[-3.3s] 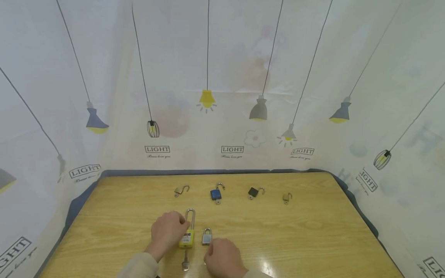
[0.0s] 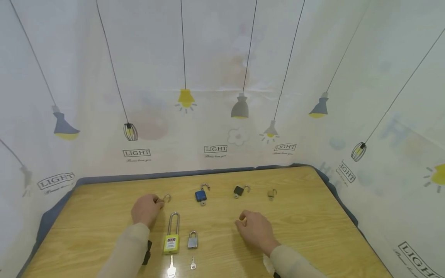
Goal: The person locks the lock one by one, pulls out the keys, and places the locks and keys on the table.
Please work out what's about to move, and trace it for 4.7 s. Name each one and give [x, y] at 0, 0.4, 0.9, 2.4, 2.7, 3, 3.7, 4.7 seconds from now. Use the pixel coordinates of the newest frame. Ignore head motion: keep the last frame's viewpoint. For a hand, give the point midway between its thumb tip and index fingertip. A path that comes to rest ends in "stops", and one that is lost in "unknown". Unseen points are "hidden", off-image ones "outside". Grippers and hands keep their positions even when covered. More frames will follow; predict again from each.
small brass padlock: [163, 202] [164, 203] [187, 213] [216, 226] stops
left hand: [166, 200] [167, 200] [189, 209] [216, 223] stops
right hand: [238, 218] [238, 217] [235, 212] [220, 210] [218, 213] [215, 214] stops

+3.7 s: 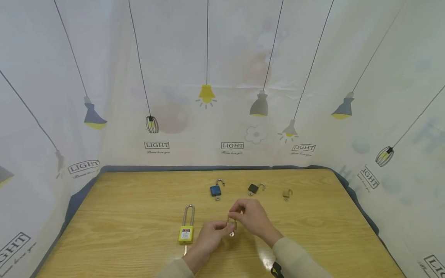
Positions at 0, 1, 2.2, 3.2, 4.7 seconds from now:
left hand: [235, 222] [234, 221] [233, 223] [234, 220] [232, 213]
right hand: [230, 210] [230, 211] [232, 215] [233, 210] [230, 221]

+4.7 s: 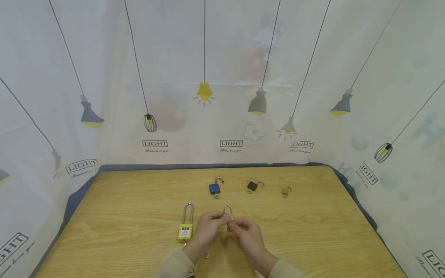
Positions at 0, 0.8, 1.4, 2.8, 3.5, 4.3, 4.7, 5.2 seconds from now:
small brass padlock: [228, 216] [229, 216] [229, 215] [226, 218] [226, 230] stops
small key of the brass padlock: hidden hidden hidden [236, 225] [237, 229] [236, 235] [236, 238] [230, 242]
left hand: [231, 211] [232, 210] [232, 210] [228, 215] [228, 228] [221, 229] [221, 228] [220, 220]
right hand: [229, 219] [231, 219] [231, 217] [237, 222] [237, 228] [236, 235] [236, 238] [232, 243]

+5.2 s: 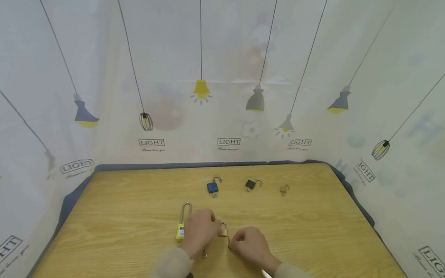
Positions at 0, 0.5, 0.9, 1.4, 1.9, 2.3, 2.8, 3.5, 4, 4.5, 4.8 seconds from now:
left hand: [218, 219] [210, 213] [207, 212] [207, 216] [207, 218] [205, 216] [208, 205] [214, 192] [214, 188] [216, 192] [216, 195]
right hand: [231, 242] [227, 241] [227, 241] [229, 244] [230, 244] [228, 242] [233, 224] [241, 218] stops

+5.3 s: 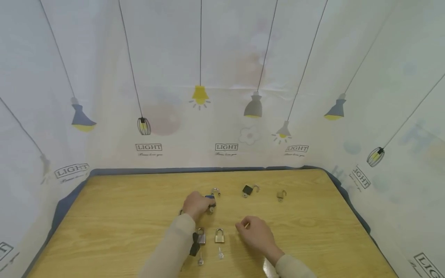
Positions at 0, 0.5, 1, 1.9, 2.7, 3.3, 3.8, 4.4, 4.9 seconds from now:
blue padlock with key: [210, 200] [216, 201] [222, 205] [231, 215] [234, 219] [236, 223] stops
left hand: [212, 200] [218, 200] [224, 201] [232, 212] [235, 217] [236, 219] [240, 223] stops
right hand: [237, 223] [237, 222] [237, 221] [244, 194] [241, 196] [235, 202] stops

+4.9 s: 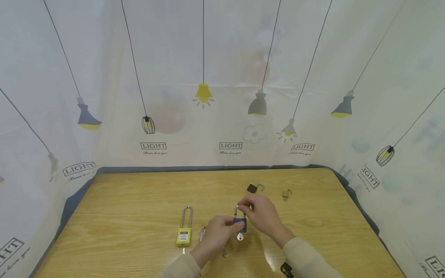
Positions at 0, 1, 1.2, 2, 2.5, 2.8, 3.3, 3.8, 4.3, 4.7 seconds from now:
blue padlock with key: [240, 224] [239, 225] [240, 225] [239, 227] [240, 226] [238, 225] [236, 223] [232, 217] stops
left hand: [244, 220] [244, 220] [244, 220] [243, 222] [244, 221] [243, 220] [240, 218] [235, 212] stops
right hand: [238, 204] [238, 207] [238, 207] [239, 210] [240, 211] [238, 210] [242, 205] [237, 225] [235, 223] [236, 221]

